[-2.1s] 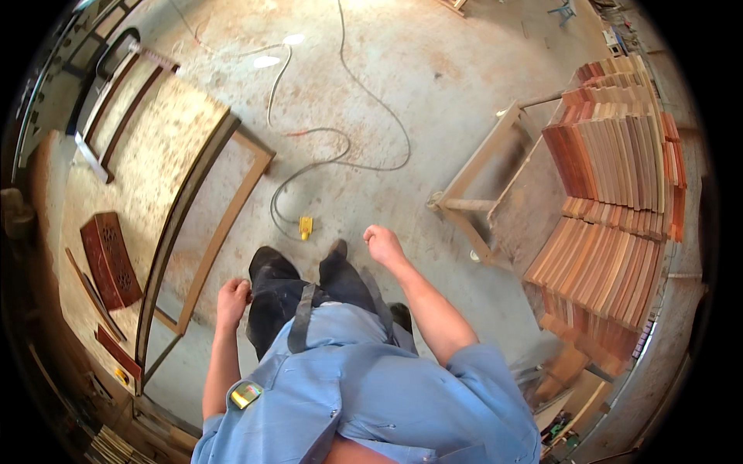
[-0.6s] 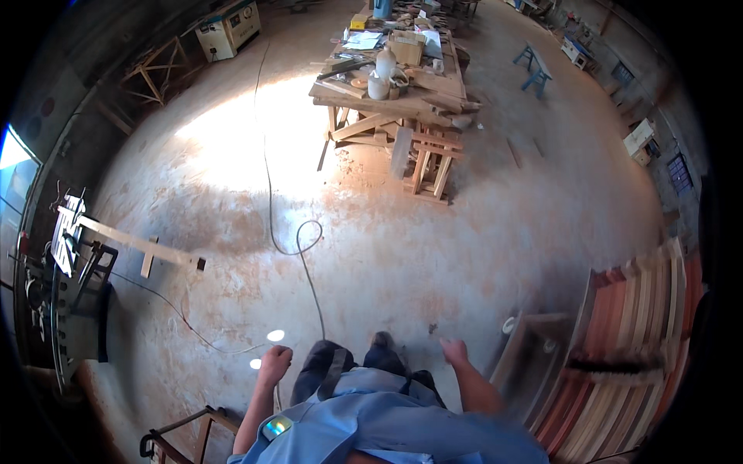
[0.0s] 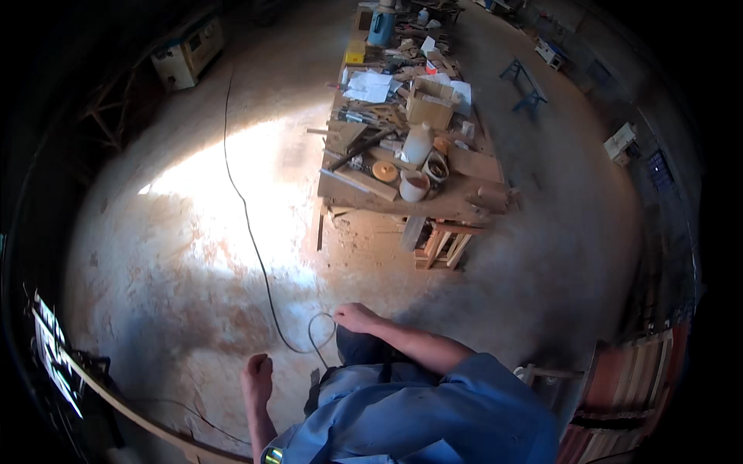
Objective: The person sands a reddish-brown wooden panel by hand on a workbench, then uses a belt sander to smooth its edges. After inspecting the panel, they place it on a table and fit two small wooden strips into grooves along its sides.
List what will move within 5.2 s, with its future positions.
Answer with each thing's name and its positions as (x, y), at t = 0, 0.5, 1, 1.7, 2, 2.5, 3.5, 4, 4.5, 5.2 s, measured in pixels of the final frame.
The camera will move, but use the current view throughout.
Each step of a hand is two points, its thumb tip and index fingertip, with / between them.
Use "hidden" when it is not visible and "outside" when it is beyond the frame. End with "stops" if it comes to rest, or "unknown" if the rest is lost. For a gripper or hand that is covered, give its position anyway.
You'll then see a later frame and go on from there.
left hand: (268, 359)/(267, 356) (205, 273)/(207, 279) (182, 158)/(187, 167) (229, 92)/(228, 94) (238, 66)/(236, 68) (268, 33)/(267, 34) (327, 2)/(325, 4) outside/(344, 1) outside outside
right hand: (336, 318)/(338, 318) (254, 184)/(258, 188) (289, 136)/(292, 139) (305, 56)/(305, 59) (313, 48)/(313, 50) (329, 29)/(328, 31) (371, 10)/(370, 11) (381, 3)/(381, 3) outside outside

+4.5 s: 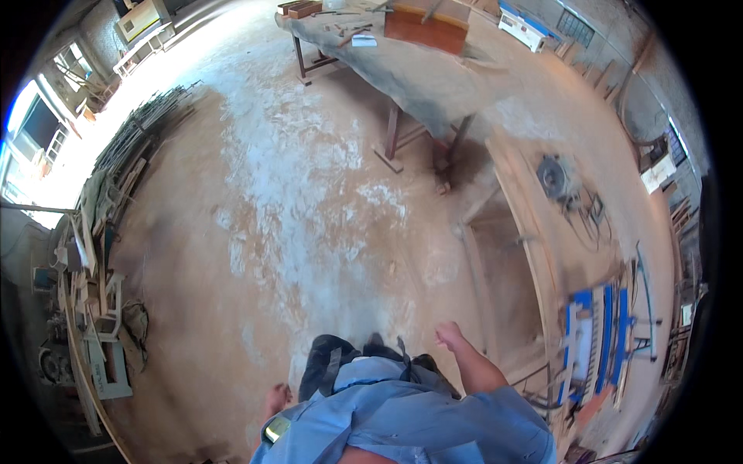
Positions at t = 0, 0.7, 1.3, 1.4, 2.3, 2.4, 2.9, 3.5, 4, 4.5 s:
small reddish wooden strips (bunch): hidden (324, 28) (324, 28) (324, 28) (330, 26) (332, 26) (333, 23) (340, 24) (363, 28) (324, 22)
wooden-handled chisel: hidden (362, 26) (362, 26) (362, 26) (362, 26) (362, 26) (362, 26) (362, 26) (364, 28) (327, 22)
left hand: (287, 383)/(289, 386) (256, 151)/(254, 155) (318, 37)/(312, 40) (322, 32)/(315, 34) (332, 27)/(328, 30) (335, 27)/(331, 30) (335, 26)/(333, 28) (342, 27)/(339, 29) (362, 29)/(360, 30) (327, 24)/(326, 27)
right hand: (437, 327)/(436, 332) (390, 205)/(389, 210) (391, 129)/(388, 132) (384, 140)/(379, 143) (336, 117)/(333, 121) (335, 117)/(332, 121) (327, 131)/(323, 136) (313, 179)/(310, 180) (332, 76)/(335, 80) (334, 35)/(341, 32)

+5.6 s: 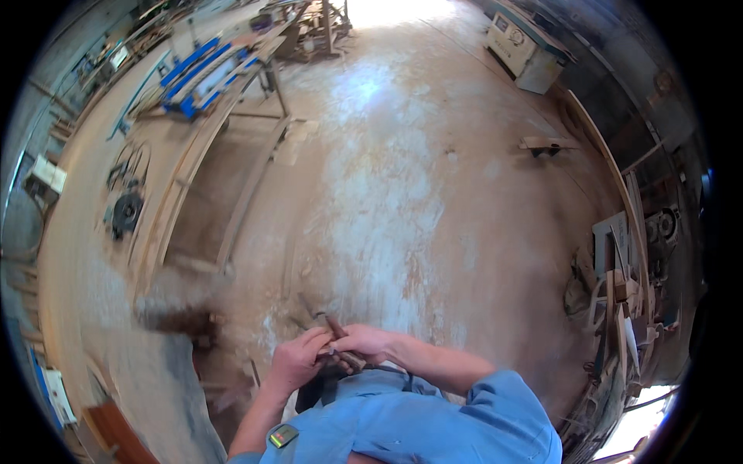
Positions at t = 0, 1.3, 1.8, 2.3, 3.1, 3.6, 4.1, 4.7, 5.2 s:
small reddish wooden strips (bunch): (329, 357) (388, 5) outside outside outside outside outside outside outside
wooden-handled chisel: (329, 340) (467, 45) (459, 37) outside outside outside outside outside outside
knife with curved reddish handle: (334, 327) (466, 52) (456, 43) outside outside outside outside outside outside
left hand: (328, 351)/(327, 338) (390, 2)/(390, 5) outside outside outside outside outside outside outside
right hand: (330, 345)/(324, 348) (464, 52)/(465, 52) (456, 44)/(457, 44) outside outside outside outside outside outside

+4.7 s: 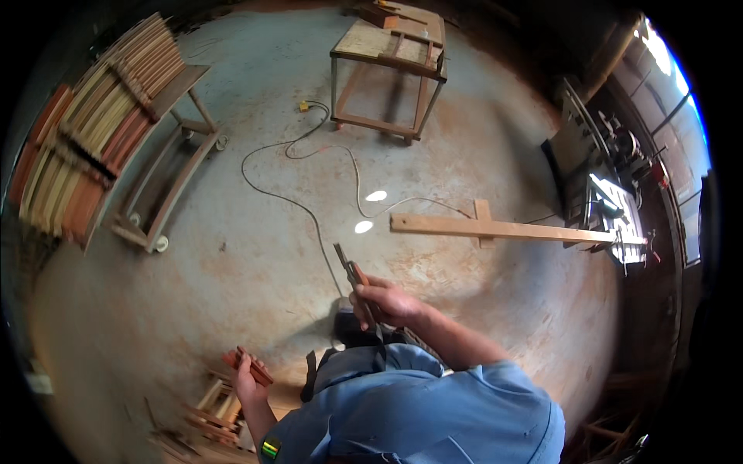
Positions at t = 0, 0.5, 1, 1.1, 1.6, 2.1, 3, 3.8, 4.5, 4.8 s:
small reddish wooden strips (bunch): (248, 367) (196, 223) (207, 108) (210, 98) (241, 45) (264, 16) outside (362, 2) stops
small reddish wooden strip: hidden hidden hidden hidden hidden hidden outside (362, 4) stops
wooden-handled chisel: (354, 284) (308, 130) (328, 70) (336, 62) (376, 45) (378, 44) (377, 37) stops
knife with curved reddish handle: (362, 284) (310, 133) (327, 73) (335, 64) (372, 47) stops
left hand: (247, 357)/(244, 352) (199, 212)/(200, 213) (213, 102)/(216, 104) (216, 93)/(219, 95) (247, 43)/(248, 45) (270, 13)/(272, 17) outside/(348, 0) (366, 2)/(367, 6) stops
right hand: (360, 289)/(354, 293) (312, 140)/(309, 147) (324, 81)/(328, 86) (332, 72)/(334, 76) (369, 53)/(377, 55) (368, 52)/(379, 50) (342, 6)/(345, 10) (357, 3)/(357, 6) stops

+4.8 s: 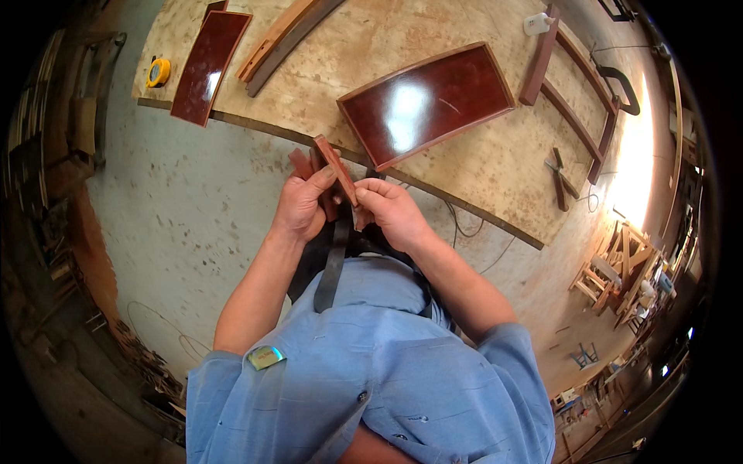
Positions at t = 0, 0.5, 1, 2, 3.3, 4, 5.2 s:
small reddish wooden strips (bunch): (311, 176) (306, 179) (325, 173) (323, 128) (326, 125) (337, 125) (326, 136)
small reddish wooden strip: (338, 172) (344, 202) (350, 186) (357, 146) (357, 142) (359, 138) (348, 143)
left hand: (330, 165)/(336, 153) (334, 190)/(342, 200) (350, 186)/(353, 180) (354, 130)/(347, 128) (359, 129)/(348, 131) (357, 133)/(352, 133) (353, 137)/(354, 138)
right hand: (358, 191)/(347, 195) (385, 188)/(373, 186) (395, 164)/(391, 144) (448, 168)/(442, 160) (450, 169)/(447, 160) (409, 113)/(418, 73) (401, 115)/(412, 68)

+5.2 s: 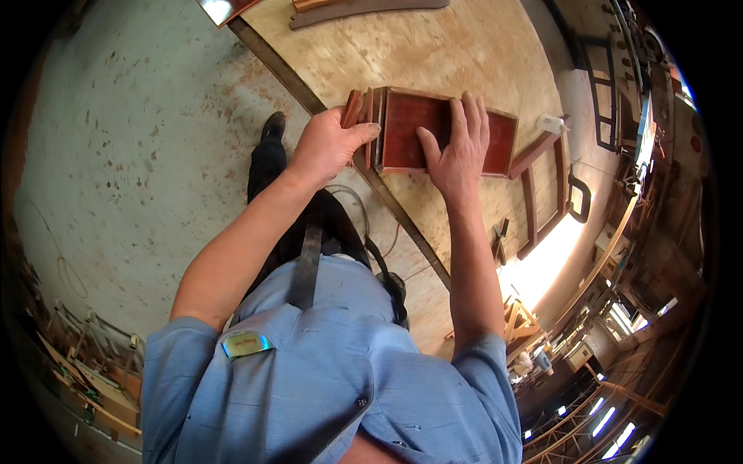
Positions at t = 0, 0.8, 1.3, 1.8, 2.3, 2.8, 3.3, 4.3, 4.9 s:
small reddish wooden strips (bunch): (351, 109) (363, 110) (363, 111) (333, 53) (324, 103) (328, 115) (323, 128) (334, 116) (352, 106)
small reddish wooden strip: (369, 128) (380, 130) (380, 128) (341, 65) (346, 59) stops
small reddish wooden strip: hidden hidden hidden hidden (332, 120) (347, 137) (357, 138) (355, 136) (369, 126)
left hand: (379, 125)/(372, 126) (386, 128)/(374, 124) (384, 128)/(371, 129) (339, 58)/(325, 60) (336, 98)/(349, 97) (344, 117)/(348, 112) (350, 134)/(346, 131) (359, 128)/(363, 130) (375, 117)/(370, 117)
right hand: (422, 130)/(458, 100) (422, 129)/(456, 101) (422, 128)/(455, 101) (422, 128)/(455, 101) (424, 127)/(456, 102) (388, 165)/(403, 145) (366, 175)/(368, 167) (426, 181)/(444, 162) (449, 120)/(472, 110)

